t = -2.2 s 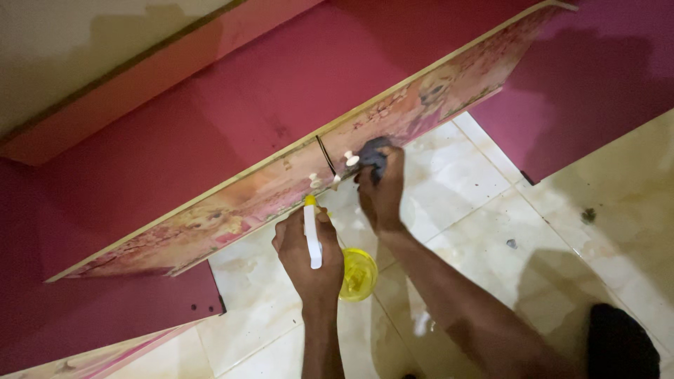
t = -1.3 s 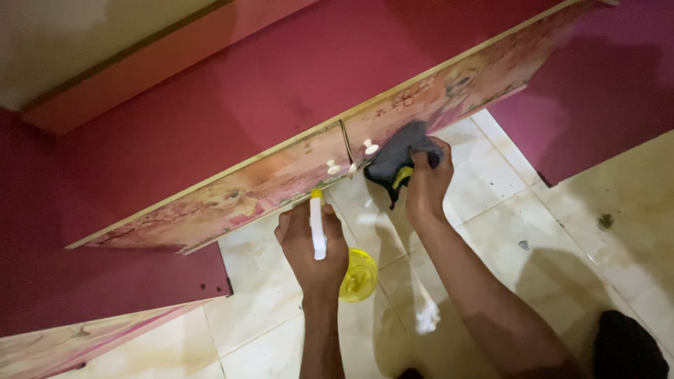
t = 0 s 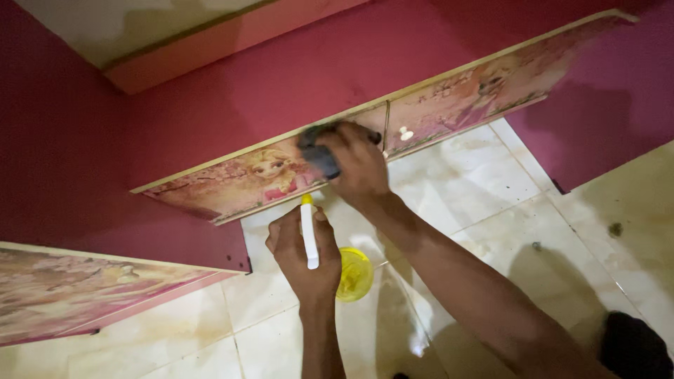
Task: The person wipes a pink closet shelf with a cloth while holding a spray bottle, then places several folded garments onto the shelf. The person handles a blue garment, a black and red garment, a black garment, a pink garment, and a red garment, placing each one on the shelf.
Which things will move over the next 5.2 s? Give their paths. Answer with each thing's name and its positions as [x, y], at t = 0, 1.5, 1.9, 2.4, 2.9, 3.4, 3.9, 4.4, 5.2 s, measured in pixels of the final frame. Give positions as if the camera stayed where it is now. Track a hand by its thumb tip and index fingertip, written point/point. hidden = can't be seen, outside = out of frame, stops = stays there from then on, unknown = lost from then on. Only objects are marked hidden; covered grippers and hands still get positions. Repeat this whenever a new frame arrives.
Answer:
yellow spray bottle with white trigger head: [332, 256] [298, 269] [307, 263] [319, 250] [313, 264] [313, 263] [307, 268] [312, 265] [307, 268]
gray and yellow cleaning cloth: [326, 148] [371, 199] [339, 183] [352, 160] [376, 172] [348, 183] [367, 159] [369, 182] [370, 165]
left hand: [320, 216]/[317, 208] [284, 234]/[281, 227] [293, 228]/[286, 220] [315, 212]/[300, 192] [308, 226]/[293, 209] [307, 226]/[292, 207] [299, 229]/[286, 216] [303, 225]/[290, 212] [297, 229]/[288, 220]
right hand: [318, 165]/[324, 141] [382, 186]/[387, 180] [331, 194]/[338, 180] [347, 176]/[367, 153] [380, 169]/[395, 161] [346, 190]/[352, 181] [364, 155]/[371, 152] [375, 177]/[380, 170] [375, 164]/[380, 160]

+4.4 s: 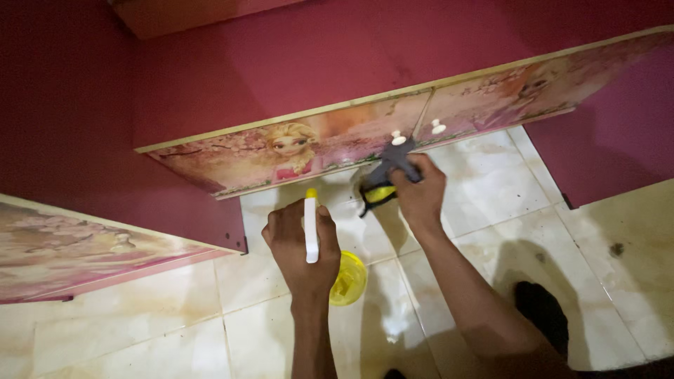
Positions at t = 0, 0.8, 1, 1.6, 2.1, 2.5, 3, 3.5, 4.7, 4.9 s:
yellow spray bottle with white trigger head: [329, 255] [321, 257] [323, 256] [331, 252] [344, 225] [321, 237] [288, 267] [293, 260] [273, 267] [280, 268]
gray and yellow cleaning cloth: [388, 174] [392, 156] [383, 165] [407, 160] [398, 157] [333, 135] [310, 123] [344, 113] [324, 152] [379, 134]
left hand: [323, 212]/[310, 196] [314, 215]/[305, 204] [317, 216]/[305, 204] [326, 211]/[316, 199] [348, 183]/[340, 176] [324, 197]/[312, 183] [282, 226]/[268, 211] [289, 217]/[277, 205] [264, 225]/[255, 217] [272, 229]/[261, 218]
right hand: [395, 169]/[402, 162] [397, 155]/[403, 152] [388, 162]/[394, 162] [415, 151]/[420, 152] [398, 159]/[414, 148] [312, 160]/[330, 130] [305, 139]/[316, 114] [336, 116]/[355, 98] [344, 144]/[355, 127] [388, 131]/[402, 121]

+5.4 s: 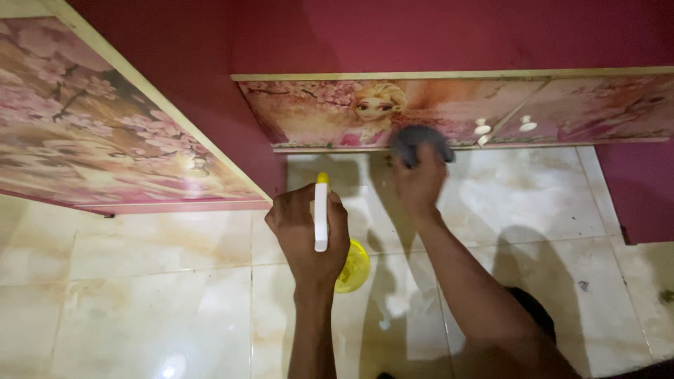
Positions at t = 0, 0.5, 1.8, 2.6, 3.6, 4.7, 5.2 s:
yellow spray bottle with white trigger head: [335, 242] [328, 246] [309, 237] [295, 252] [281, 262] [280, 270] [280, 275]
gray and yellow cleaning cloth: [419, 145] [335, 150] [315, 150] [298, 124] [277, 105] [261, 135] [281, 191]
left hand: [335, 199]/[326, 184] [328, 205]/[317, 191] [304, 200]/[297, 193] [288, 214]/[279, 203] [274, 218]/[252, 205] [267, 233]/[252, 224] [267, 238]/[254, 234]
right hand: [398, 149]/[410, 144] [323, 172]/[325, 155] [305, 171]/[305, 155] [284, 147]/[291, 132] [292, 117]/[278, 98] [261, 140]/[264, 128] [282, 194]/[282, 179]

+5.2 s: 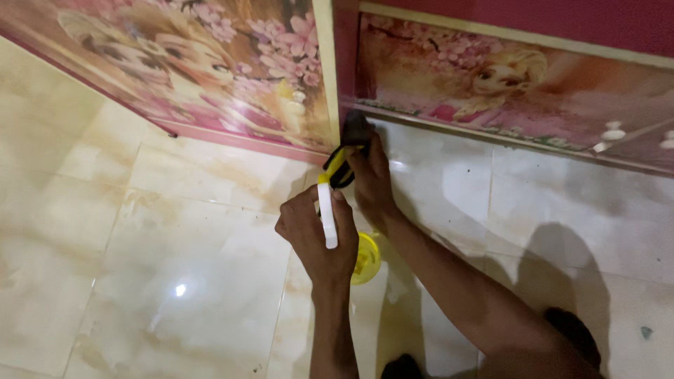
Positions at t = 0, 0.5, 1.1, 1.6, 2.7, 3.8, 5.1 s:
yellow spray bottle with white trigger head: [344, 236] [328, 252] [327, 256] [328, 257] [337, 271] [364, 308] hidden
gray and yellow cleaning cloth: [350, 149] [353, 146] [355, 140] [349, 164] [408, 163] [400, 218] hidden
left hand: [338, 195]/[326, 187] [319, 212]/[307, 205] [317, 218]/[307, 211] [318, 218]/[308, 211] [336, 227]/[328, 211] [372, 263]/[359, 196] unknown
right hand: [351, 153]/[353, 137] [353, 145]/[359, 133] [352, 151]/[357, 135] [345, 166]/[350, 157] [424, 155]/[410, 153] [417, 202]/[384, 145] unknown

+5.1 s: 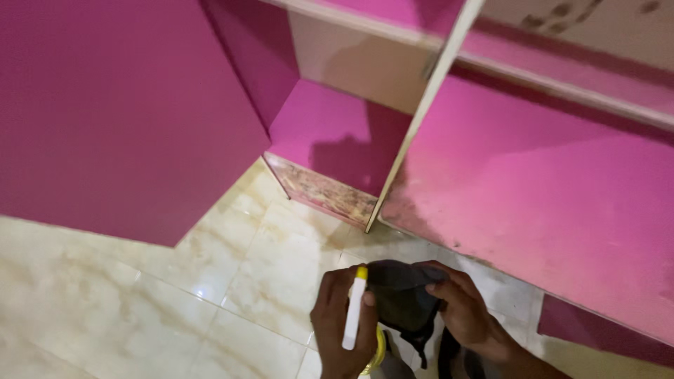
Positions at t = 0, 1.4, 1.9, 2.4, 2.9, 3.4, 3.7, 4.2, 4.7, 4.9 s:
yellow spray bottle with white trigger head: [362, 328] [463, 199] [471, 208] stops
gray and yellow cleaning cloth: [403, 300] [508, 231] [533, 238] stops
left hand: [366, 293]/[360, 268] [485, 212]/[451, 162] [531, 350]/[510, 298] outside outside outside unknown
right hand: [432, 285]/[413, 270] [525, 252]/[542, 237] [564, 323]/[591, 302] outside outside unknown

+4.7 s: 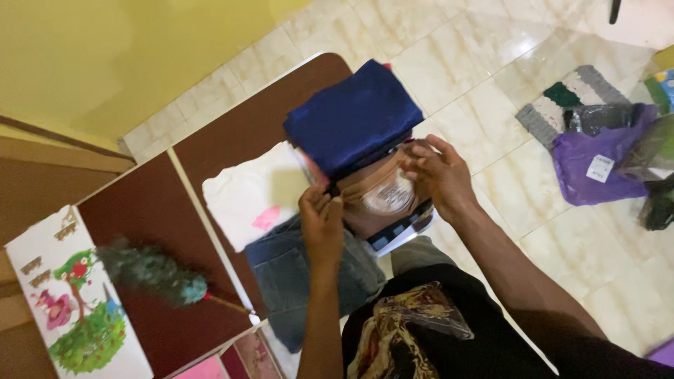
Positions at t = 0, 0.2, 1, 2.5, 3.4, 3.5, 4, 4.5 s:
folded navy blue satin garment: [354, 118] [354, 118] [351, 117] [331, 154] outside outside outside outside
left hand: [336, 199]/[319, 184] [337, 187]/[318, 177] [330, 161]/[330, 163] [321, 201]/[296, 179] outside outside outside outside
right hand: [423, 162]/[428, 139] [423, 135]/[429, 122] [407, 110]/[414, 113] [402, 152]/[375, 124] [360, 364]/[311, 361] outside outside outside

